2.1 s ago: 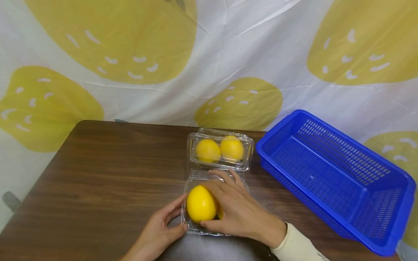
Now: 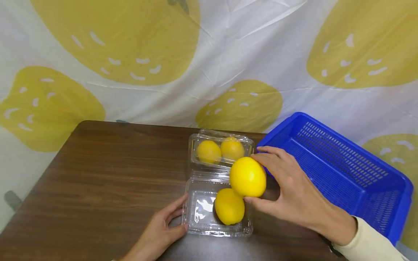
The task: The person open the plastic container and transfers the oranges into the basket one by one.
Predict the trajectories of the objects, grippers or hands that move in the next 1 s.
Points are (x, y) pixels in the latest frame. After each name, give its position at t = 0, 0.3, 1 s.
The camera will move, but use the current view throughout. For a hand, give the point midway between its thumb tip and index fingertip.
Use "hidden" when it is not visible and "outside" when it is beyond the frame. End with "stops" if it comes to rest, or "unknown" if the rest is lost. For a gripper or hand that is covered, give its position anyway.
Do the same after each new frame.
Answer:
orange: (248, 177) (256, 169) (276, 152)
right hand: (248, 175) (256, 166) (276, 153)

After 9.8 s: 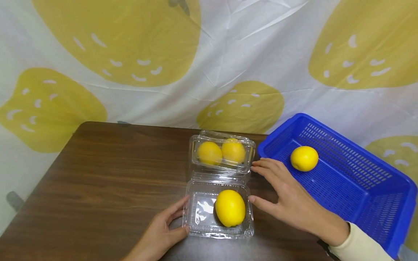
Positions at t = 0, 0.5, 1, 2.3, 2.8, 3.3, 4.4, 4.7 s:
right hand: (250, 179) (243, 185) (236, 193) (231, 205) (229, 206) stops

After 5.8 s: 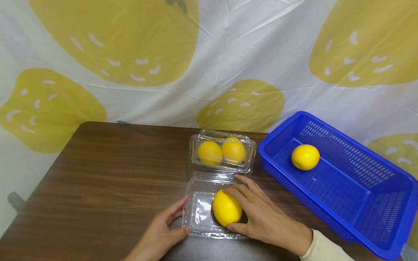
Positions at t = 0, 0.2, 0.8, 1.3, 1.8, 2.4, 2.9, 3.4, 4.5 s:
orange: (227, 208) (227, 208) (227, 208) (226, 208) (228, 207) (240, 198) (246, 192) (261, 175) (282, 165)
right hand: (226, 205) (226, 204) (226, 205) (226, 205) (227, 204) (238, 196) (244, 190) (258, 174) (280, 165)

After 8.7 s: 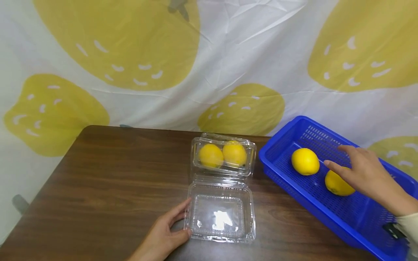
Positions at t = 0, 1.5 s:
right hand: (327, 152) (312, 149)

